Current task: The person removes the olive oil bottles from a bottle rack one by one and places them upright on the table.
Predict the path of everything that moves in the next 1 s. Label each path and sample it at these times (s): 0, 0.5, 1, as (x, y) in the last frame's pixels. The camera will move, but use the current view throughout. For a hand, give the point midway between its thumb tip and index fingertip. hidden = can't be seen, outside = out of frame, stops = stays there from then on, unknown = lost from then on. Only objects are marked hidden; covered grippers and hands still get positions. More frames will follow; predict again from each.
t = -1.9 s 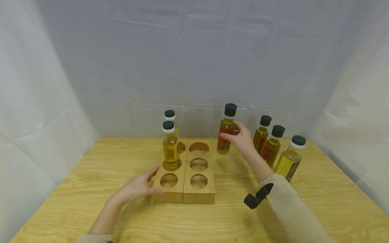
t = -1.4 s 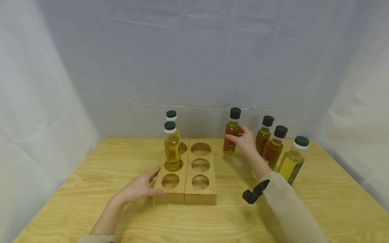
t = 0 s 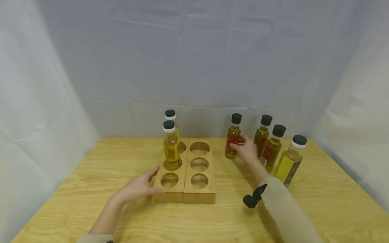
right hand: (229, 139) (230, 138) (208, 134)

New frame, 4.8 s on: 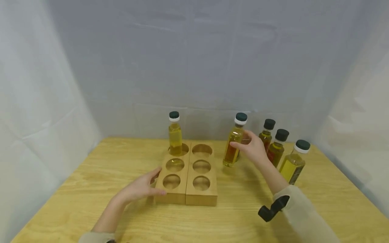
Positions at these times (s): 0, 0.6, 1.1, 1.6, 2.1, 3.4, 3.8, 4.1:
yellow olive oil bottle with green and white cap: (235, 141) (239, 149) stops
right hand: (230, 136) (233, 144) (236, 143) (236, 144) (239, 147) (214, 141) (196, 136) unknown

